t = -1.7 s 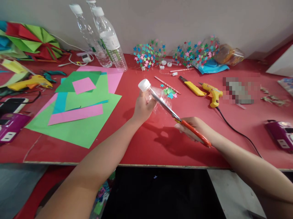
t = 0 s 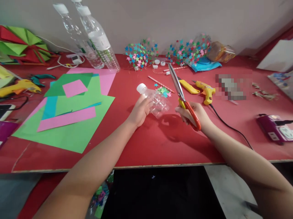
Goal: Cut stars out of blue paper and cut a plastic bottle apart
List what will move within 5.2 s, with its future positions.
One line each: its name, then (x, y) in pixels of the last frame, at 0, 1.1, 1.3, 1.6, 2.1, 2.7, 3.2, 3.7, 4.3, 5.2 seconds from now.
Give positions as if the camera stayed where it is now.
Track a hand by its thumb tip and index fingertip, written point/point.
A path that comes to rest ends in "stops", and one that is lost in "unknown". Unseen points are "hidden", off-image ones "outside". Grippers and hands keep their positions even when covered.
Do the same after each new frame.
clear plastic bottle top with white cap: (154, 100) (163, 108) (163, 107) (160, 109) (144, 97) (134, 92) (135, 91) (137, 90) stops
scissors with orange and yellow handles: (183, 100) (175, 106) (175, 105) (171, 111) (174, 109) (173, 114) (171, 116) (171, 117) (170, 117) (169, 119)
left hand: (155, 96)/(155, 95) (159, 100)/(166, 103) (161, 103)/(166, 103) (162, 104)/(165, 102) (142, 89)/(143, 90) (132, 85)/(134, 87) unknown
right hand: (174, 109)/(182, 116) (177, 114)/(184, 113) (177, 114)/(185, 113) (175, 117)/(180, 116) (170, 119)/(179, 120) (170, 125)/(184, 126) (169, 127)/(182, 127) (169, 128)/(182, 130) (167, 127)/(179, 130) (164, 128)/(179, 132)

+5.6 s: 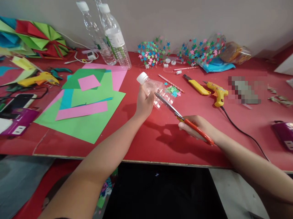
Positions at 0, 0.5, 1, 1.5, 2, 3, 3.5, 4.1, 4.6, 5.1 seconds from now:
clear plastic bottle top with white cap: (153, 91) (153, 91) (157, 93) (157, 93) (156, 94) (157, 92) (156, 92) (155, 91) (169, 104) (171, 105)
scissors with orange and yellow handles: (179, 116) (179, 118) (179, 117) (179, 116) (179, 117) (180, 114) (180, 115) (189, 103) stops
left hand: (154, 87)/(150, 82) (155, 88)/(151, 84) (158, 92)/(153, 85) (162, 92)/(153, 82) (162, 92)/(152, 82) (161, 93)/(151, 80) (159, 94)/(154, 83) (156, 88)/(152, 85) (172, 100)/(171, 95) (171, 99)/(174, 98)
right hand: (176, 125)/(185, 131) (175, 126)/(185, 132) (175, 127)/(187, 133) (175, 125)/(184, 132) (175, 125)/(184, 132) (175, 125)/(185, 130) (176, 125)/(186, 130) (181, 113)/(192, 120) (180, 112)/(188, 116) (186, 110)/(194, 111)

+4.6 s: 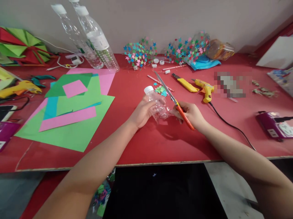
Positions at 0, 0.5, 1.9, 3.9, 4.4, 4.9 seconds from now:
clear plastic bottle top with white cap: (157, 105) (160, 105) (155, 104) hidden hidden (138, 91)
scissors with orange and yellow handles: (176, 103) (177, 101) (171, 105) (171, 115) stops
right hand: (169, 111)/(177, 114) (175, 109)/(183, 109) (172, 115)/(178, 113) (170, 127)/(178, 130) (168, 127)/(179, 129) (166, 127)/(177, 130)

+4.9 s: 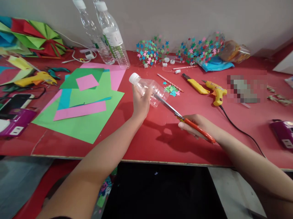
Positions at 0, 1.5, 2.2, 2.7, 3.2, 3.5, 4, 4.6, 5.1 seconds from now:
clear plastic bottle top with white cap: (148, 89) hidden (154, 93) (154, 93) (156, 95) (156, 95) (159, 95) (155, 92) (171, 106)
scissors with orange and yellow handles: (179, 116) (178, 117) (179, 117) (178, 119) (179, 118) (179, 118) (179, 114) (188, 102) (183, 104)
right hand: (176, 127)/(186, 131) (175, 126)/(182, 132) (174, 127)/(183, 134) (175, 129)/(185, 134) (175, 128)/(185, 134) (175, 129)/(186, 133) (175, 123)/(184, 131) (180, 113)/(192, 119) (185, 114)/(192, 113)

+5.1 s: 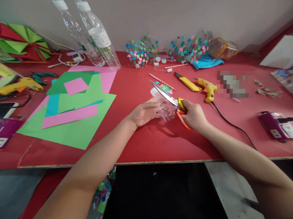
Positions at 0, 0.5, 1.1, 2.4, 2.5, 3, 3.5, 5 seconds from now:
clear plastic bottle top with white cap: (163, 106) (164, 106) (160, 107) (138, 93) stops
scissors with orange and yellow handles: (175, 103) (176, 102) (168, 110) (170, 115) stops
left hand: (160, 105)/(165, 100) (162, 101)/(166, 99) (166, 104)/(164, 100) (138, 85)/(139, 85) (138, 84)/(138, 85) (138, 83)/(137, 86) stops
right hand: (177, 113)/(185, 111) (177, 111)/(186, 110) (172, 117)/(178, 115) (169, 127)/(178, 130) (169, 127)/(179, 130) (169, 126)/(178, 129) (168, 126)/(179, 129) (166, 126)/(178, 131)

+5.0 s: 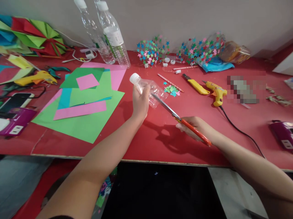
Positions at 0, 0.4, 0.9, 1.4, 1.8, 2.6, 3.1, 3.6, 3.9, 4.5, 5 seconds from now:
clear plastic bottle top with white cap: (148, 90) (150, 91) (150, 91) (151, 92) (154, 93) (156, 95) (156, 95) (148, 90) (162, 99) (171, 106) (168, 106)
scissors with orange and yellow handles: (176, 116) (176, 116) (177, 116) (177, 117) (178, 116) (178, 116) (178, 116) (177, 115) (187, 102) (185, 102) (178, 108)
left hand: (149, 81)/(146, 83) (152, 84)/(148, 84) (153, 84)/(148, 83) (154, 85)/(148, 82) (157, 90)/(151, 83) (160, 95)/(155, 85) (160, 95)/(154, 85) (151, 85)/(148, 82) (166, 94)/(164, 93) (168, 102)/(174, 99) (173, 102)/(173, 101)
right hand: (174, 127)/(185, 133) (175, 126)/(184, 133) (175, 126)/(184, 133) (173, 127)/(185, 132) (174, 124)/(184, 133) (174, 126)/(185, 133) (174, 126)/(188, 132) (175, 125)/(183, 131) (180, 112)/(191, 115) (184, 112)/(193, 112) (182, 117)/(187, 115)

